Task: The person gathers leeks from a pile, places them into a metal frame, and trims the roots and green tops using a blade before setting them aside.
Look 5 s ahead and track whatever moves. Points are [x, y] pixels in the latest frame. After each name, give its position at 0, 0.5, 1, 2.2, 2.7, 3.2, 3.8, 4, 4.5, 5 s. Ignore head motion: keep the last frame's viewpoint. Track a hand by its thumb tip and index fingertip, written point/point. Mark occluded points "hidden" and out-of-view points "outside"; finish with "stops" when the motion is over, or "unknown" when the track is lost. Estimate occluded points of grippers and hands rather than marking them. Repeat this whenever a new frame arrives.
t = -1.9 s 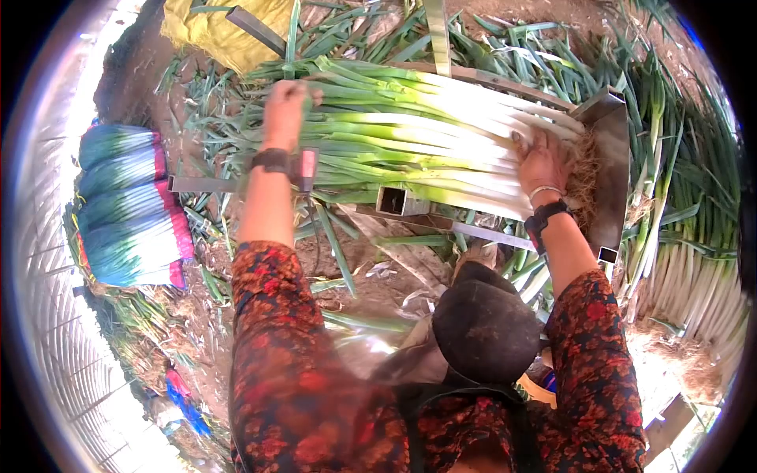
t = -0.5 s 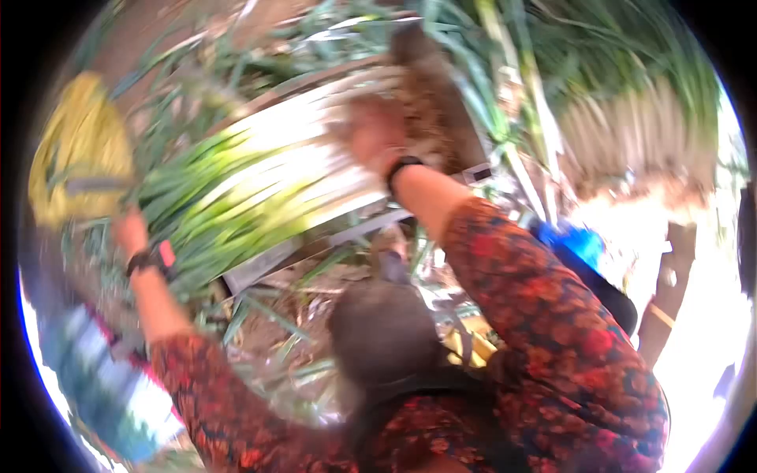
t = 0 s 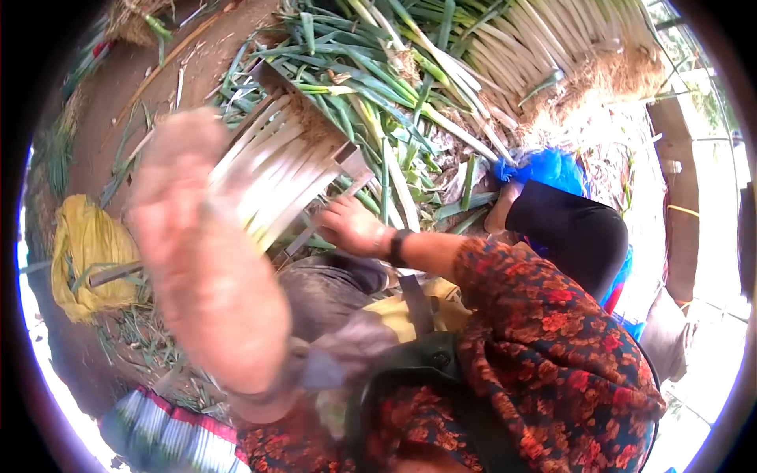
leek with green leaves: [428, 112] [434, 97] [422, 48] [134, 289] [162, 207] hidden hidden hidden hidden hidden
leek with green leaves: hidden hidden hidden hidden hidden [378, 30] [364, 27] [374, 68] [342, 52] [123, 185]
left hand: [197, 204]/[181, 120] [380, 99]/[381, 89] [376, 85]/[372, 78] [154, 267]/[161, 268] [210, 217]/[197, 205] [210, 217]/[201, 207] [208, 216]/[200, 205] [209, 217]/[199, 205] [206, 210]/[203, 210] [201, 211]/[199, 211]
right hand: [329, 229]/[320, 216] [469, 143]/[476, 135] [434, 132]/[436, 138] [261, 169]/[251, 152] [278, 175]/[268, 150] [406, 107]/[405, 105] [391, 83]/[395, 86] [401, 155]/[395, 158] [390, 118]/[390, 118] [173, 178]/[161, 161]

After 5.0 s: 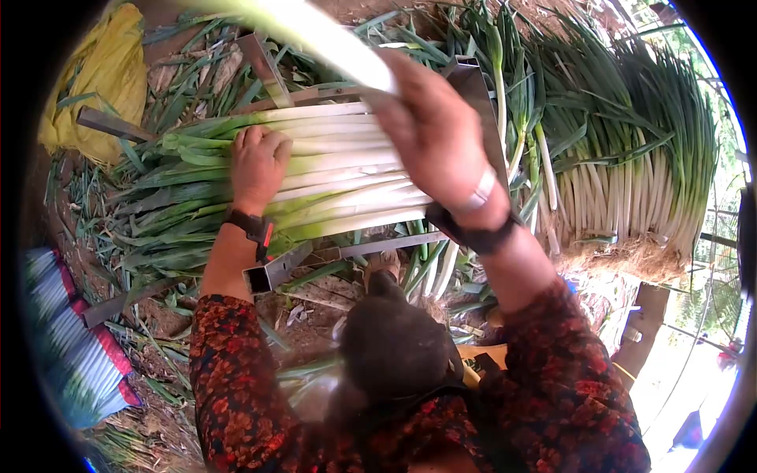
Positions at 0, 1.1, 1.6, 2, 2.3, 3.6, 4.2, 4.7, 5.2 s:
leek with green leaves: [541, 140] [537, 137] [495, 167] [525, 160] [485, 70] hidden hidden hidden hidden
leek with green leaves: hidden hidden hidden hidden hidden hidden [579, 171] [533, 67] [278, 102]
left hand: [287, 143]/[282, 140] [279, 140]/[278, 118] [279, 140]/[276, 117] [282, 140]/[279, 120] [287, 140]/[276, 116] [262, 135]/[261, 110] [261, 136]/[259, 110] [276, 137]/[270, 110] [277, 137]/[267, 112]
right hand: [380, 102]/[381, 64] [544, 172]/[551, 175] [483, 239]/[483, 243] [526, 214]/[526, 210] [523, 178]/[524, 146] [604, 183]/[607, 182] [542, 225]/[544, 226] [543, 167]/[543, 150] [358, 106]/[358, 90]

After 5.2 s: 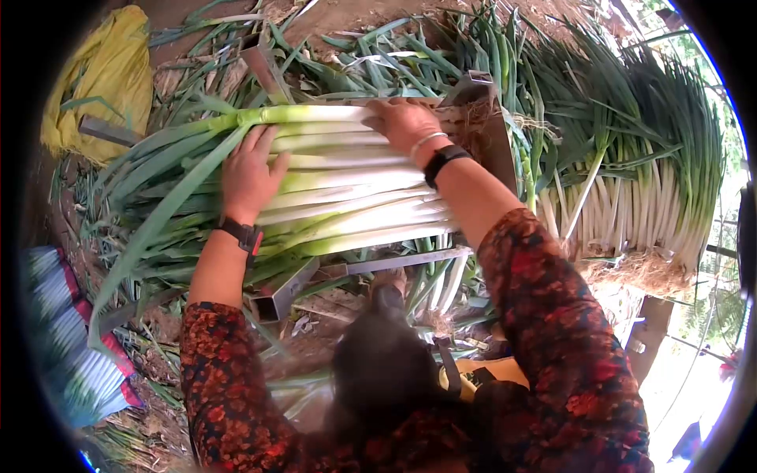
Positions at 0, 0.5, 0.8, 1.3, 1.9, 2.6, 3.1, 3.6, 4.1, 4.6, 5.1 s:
leek with green leaves: [284, 115] [296, 113] [294, 115] [314, 116] hidden hidden hidden hidden hidden hidden hidden
pair of leeks: hidden hidden hidden hidden [632, 187] [599, 176] [578, 209] [635, 316] [637, 354] [611, 330] [435, 465]
left hand: [283, 152]/[273, 126] [271, 144]/[263, 134] [271, 117]/[253, 100] [278, 116]/[259, 106] [327, 88]/[318, 71] [593, 296]/[596, 287] [604, 273]/[600, 267] [609, 270]/[593, 275] [641, 284]/[634, 275] [613, 261]/[600, 231] [147, 460]/[87, 291]
right hand: [367, 121]/[366, 103] [369, 122]/[370, 109] [375, 124]/[377, 118] [372, 121]/[370, 118] [571, 169]/[569, 163] [562, 216]/[563, 213] [546, 253]/[545, 246] [606, 364]/[595, 353] [571, 423]/[560, 407] [569, 438]/[581, 398] [515, 297]/[542, 249]

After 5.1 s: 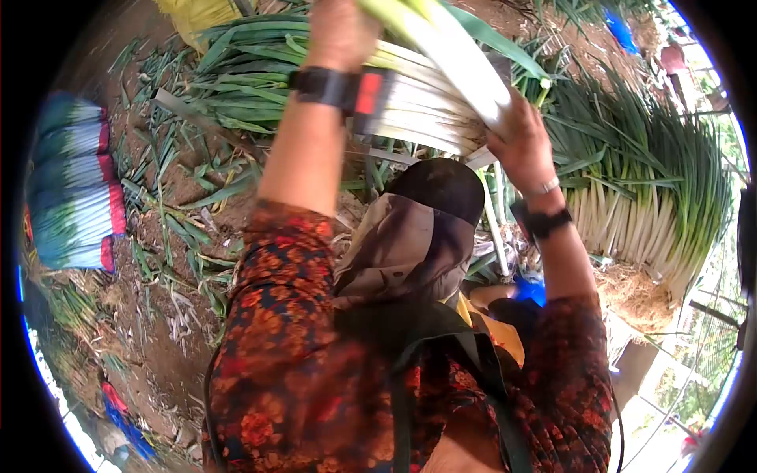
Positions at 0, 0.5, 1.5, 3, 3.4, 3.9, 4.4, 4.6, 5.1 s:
pair of leeks: [423, 28] [351, 103] [357, 115] hidden hidden hidden hidden hidden hidden
bunch of thin leeks: hidden hidden hidden [515, 187] [520, 167] [513, 149] [497, 160] [520, 167] [498, 189]
left hand: outside [328, 81]/[325, 74] [300, 51]/[299, 50] [559, 194]/[559, 195] [566, 188]/[562, 188] [567, 171]/[564, 172] [578, 173]/[575, 175] [576, 171]/[573, 172] [568, 157]/[565, 158]
right hand: [491, 137]/[505, 91] [441, 130]/[443, 116] [437, 141]/[442, 118] [533, 252]/[539, 251] [539, 229]/[541, 222] [532, 198]/[534, 196] [499, 204]/[500, 205] [529, 217]/[531, 214] [494, 253]/[509, 249]

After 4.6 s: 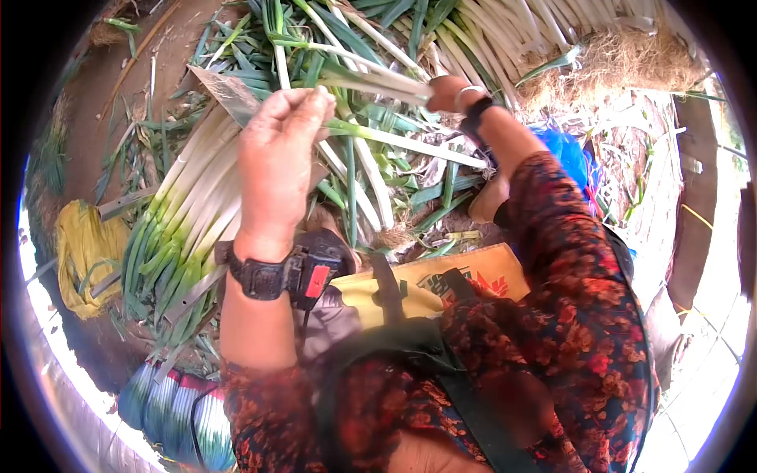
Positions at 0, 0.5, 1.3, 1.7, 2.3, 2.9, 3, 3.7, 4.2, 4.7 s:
bunch of thin leeks: [361, 80] [382, 108] [646, 107] [706, 280] hidden [166, 272] [182, 262] [177, 276] [169, 290] [188, 247]
left hand: [319, 99]/[328, 98] [290, 103]/[298, 98] [265, 94]/[257, 93] unknown
right hand: [430, 110]/[432, 100] [447, 165]/[458, 143] unknown

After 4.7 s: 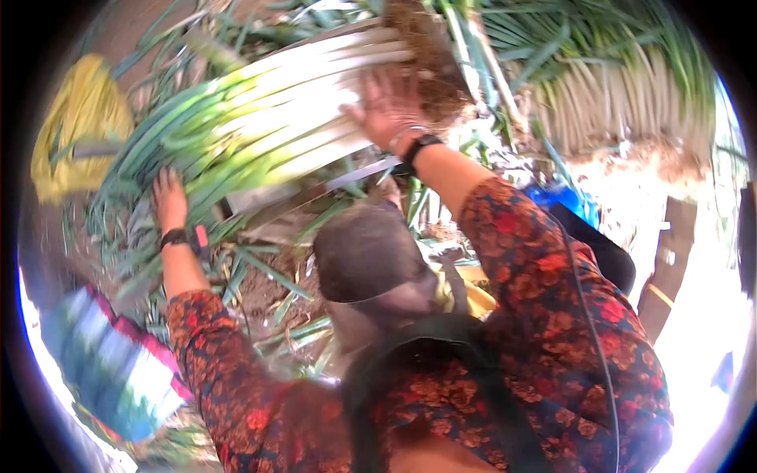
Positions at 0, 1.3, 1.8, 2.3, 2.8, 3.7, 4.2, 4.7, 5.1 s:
thick leek with short leaves: hidden [475, 109] [561, 149] [547, 148] [495, 83] [506, 90] [574, 158] [501, 128] [161, 181]
leek with green leaves: hidden hidden hidden hidden [575, 58] [580, 54] [605, 131] [501, 80] [157, 139]
left hand: [176, 180]/[169, 170] [526, 56]/[520, 48] [556, 90]/[555, 106] [578, 111]/[571, 115] [498, 39]/[487, 46] [504, 25]/[492, 33] [596, 78]/[589, 82] [477, 23]/[462, 16] [88, 190]/[97, 160]
right hand: [345, 106]/[367, 67] [469, 163]/[468, 170] [561, 259]/[543, 254] [584, 82]/[558, 79] [490, 178]/[493, 179] [586, 123]/[582, 129] [596, 273]/[588, 260] [552, 278]/[567, 232] [395, 119]/[377, 66]

